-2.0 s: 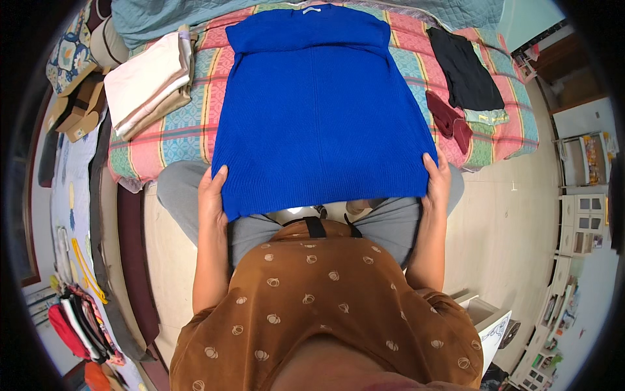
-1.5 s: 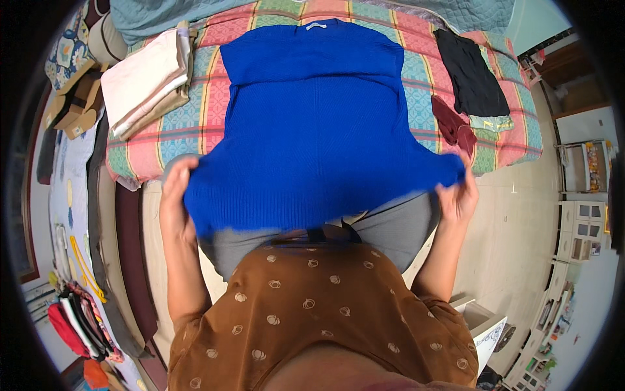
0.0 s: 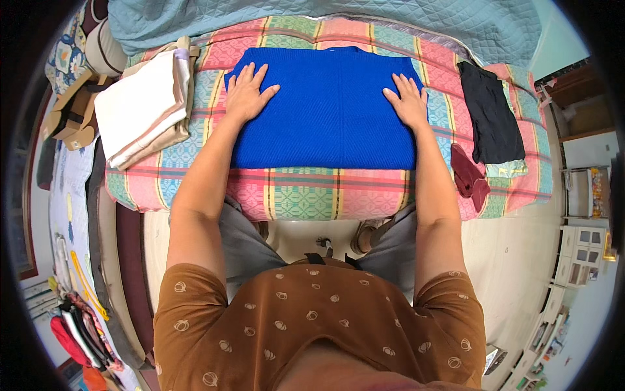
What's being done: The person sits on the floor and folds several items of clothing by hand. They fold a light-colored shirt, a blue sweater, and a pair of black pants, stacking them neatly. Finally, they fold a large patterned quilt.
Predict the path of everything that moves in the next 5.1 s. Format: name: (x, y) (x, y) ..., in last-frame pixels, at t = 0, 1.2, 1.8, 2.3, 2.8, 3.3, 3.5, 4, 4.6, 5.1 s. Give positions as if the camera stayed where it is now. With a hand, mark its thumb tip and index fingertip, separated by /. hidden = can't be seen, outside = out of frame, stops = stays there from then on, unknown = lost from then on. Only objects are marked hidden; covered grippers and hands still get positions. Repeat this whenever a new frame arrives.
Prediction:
blue knit sweater: (327, 109) (316, 110) (253, 116) (252, 118) (261, 116) (242, 139) (233, 160) (233, 161) (185, 189) (99, 128)
left hand: (276, 88)/(263, 64) (336, 104)/(323, 90) (237, 95)/(247, 93) (238, 102)/(233, 88) (244, 109)/(241, 100) (211, 142)/(215, 128) (198, 151)/(184, 141) (219, 174)/(214, 175) (173, 174)/(161, 158) (90, 103)/(72, 107)
right hand: (385, 92)/(399, 73) (405, 69)/(399, 57) (237, 106)/(248, 86) (274, 113)/(282, 83) (322, 84)/(336, 84) (298, 109)/(299, 113) (286, 146)/(288, 140) (279, 99)/(306, 72) (264, 127)/(264, 111) (147, 64)/(168, 27)

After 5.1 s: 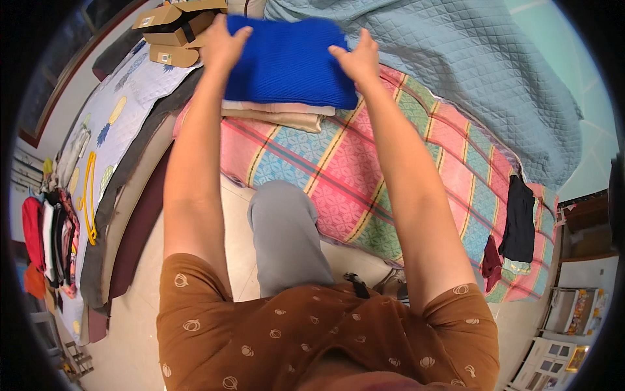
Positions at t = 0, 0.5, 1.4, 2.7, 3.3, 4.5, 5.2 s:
black pants: (519, 220) (519, 220) (519, 220) (416, 217) (407, 198) (415, 182) (421, 184)
left hand: (251, 31)/(225, 17) (284, 65)/(268, 49) (394, 201)/(396, 184) (408, 198)/(414, 193) (427, 193)/(416, 197) (360, 122)/(357, 115) (348, 139)/(342, 108)
right hand: (330, 49)/(360, 35) (316, 83)/(331, 67) (474, 214)/(481, 209) (458, 212)/(473, 198) (417, 211)/(421, 200) (507, 233)/(511, 235) (463, 209)/(468, 200)

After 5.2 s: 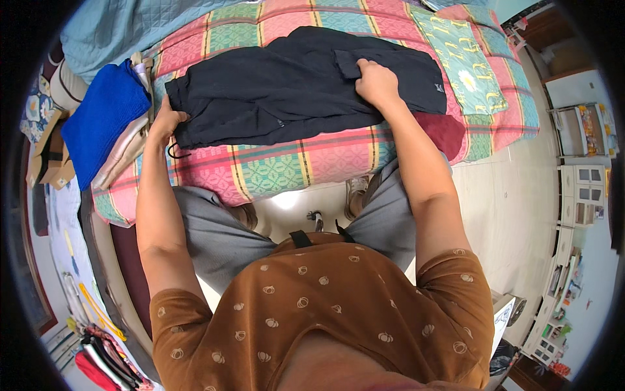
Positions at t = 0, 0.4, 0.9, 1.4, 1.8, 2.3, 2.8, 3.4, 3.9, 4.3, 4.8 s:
black pants: (305, 86) (307, 87) (346, 86) (315, 88) (299, 94) (287, 90) (294, 94) (295, 91) stops
left hand: (188, 115)/(172, 93) (169, 127)/(157, 103) (170, 135)/(157, 113) (174, 125)/(158, 111) (229, 135)/(226, 120) (210, 128)/(210, 119) (235, 139)/(226, 129) (231, 111)/(231, 109) (241, 138)/(229, 135) (210, 146)/(206, 126) (201, 138)/(205, 132)
right hand: (362, 80)/(363, 66) (426, 55)/(422, 52) (504, 78)/(497, 71) (447, 77)/(448, 73) (317, 130)/(312, 120) (321, 93)/(321, 88) (319, 126)/(322, 117) (316, 108)/(317, 104) (318, 116)/(321, 111) (306, 32)/(311, 26) (303, 34)/(311, 29)

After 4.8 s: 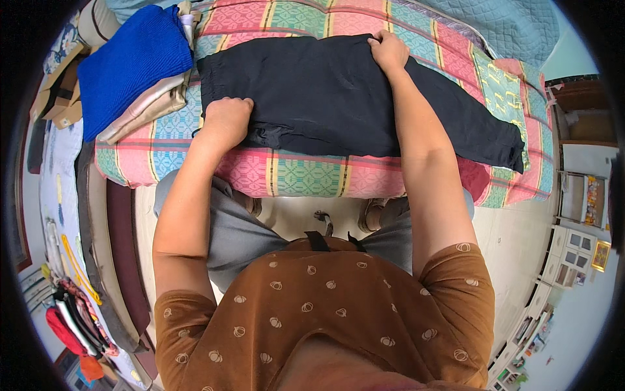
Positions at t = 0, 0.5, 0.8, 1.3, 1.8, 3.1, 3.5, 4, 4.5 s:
black pants: (352, 96) (355, 100) (365, 98) (357, 100) (357, 104) (322, 88) (358, 99) (372, 105) (370, 109)
left hand: (238, 117)/(243, 111) (221, 122)/(228, 103) (218, 102)/(226, 88) (219, 115)/(218, 106) (215, 117)/(211, 107) (231, 60)/(221, 60) (210, 73)/(207, 73) (223, 101)/(215, 93) (254, 87)/(246, 64)
right hand: (369, 39)/(377, 37) (294, 132)/(301, 109) (319, 89)/(323, 85) (312, 137)/(313, 130) (262, 132)/(262, 104) (248, 15)/(252, 4) (244, 139)/(240, 111) (349, 160)/(355, 138) (353, 100)/(369, 77)

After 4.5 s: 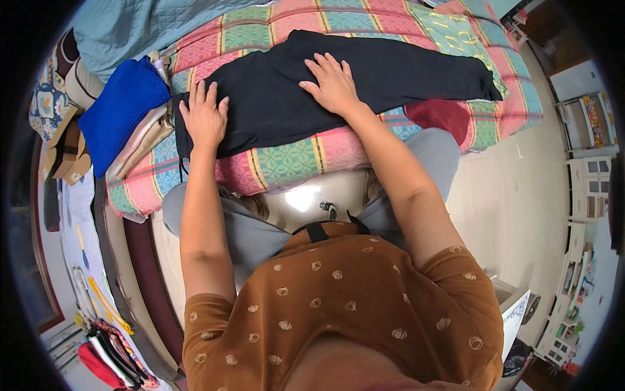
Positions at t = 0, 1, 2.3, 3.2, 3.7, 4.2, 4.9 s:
black pants: (322, 86) (327, 88) (376, 76) (358, 79) (372, 77) (362, 79) (312, 89)
left hand: (222, 101)/(210, 85) (223, 105)/(202, 95) (332, 86)/(319, 65) unknown
right hand: (305, 83)/(312, 61) (300, 44)/(308, 28) (484, 81)/(494, 81) (487, 80)/(493, 83) (488, 82)/(492, 91) (485, 56)/(485, 58) (355, 73)/(356, 63)

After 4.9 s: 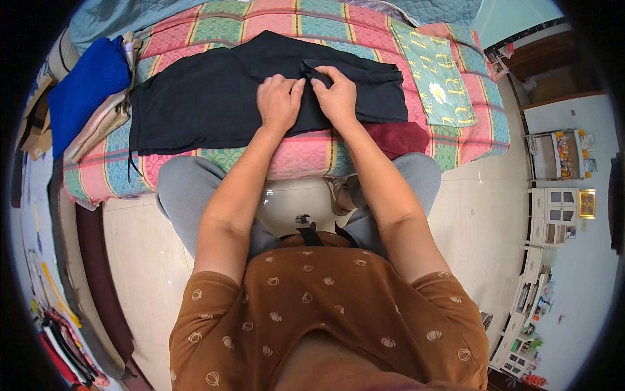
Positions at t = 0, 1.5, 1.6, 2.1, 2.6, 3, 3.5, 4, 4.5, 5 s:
black pants: (266, 93) (273, 92) (279, 91) (271, 93) (256, 94) (253, 93) (271, 90) (312, 85) (324, 88) (323, 87)
left hand: (303, 83)/(296, 84) (265, 78)/(254, 62) (275, 70)/(276, 53) (315, 97)/(315, 71) (191, 83)/(169, 71) (151, 111)/(143, 121) (176, 68)/(178, 59) (347, 115)/(349, 94) (304, 107)/(295, 75) (311, 107)/(296, 74)
right hand: (313, 81)/(317, 71) (336, 87)/(347, 64) (342, 85)/(351, 66) (338, 92)/(348, 70) (325, 98)/(334, 71) (323, 109)/(329, 82) (321, 81)/(312, 73) (349, 77)/(350, 68) (373, 73)/(392, 56) (345, 88)/(357, 66)

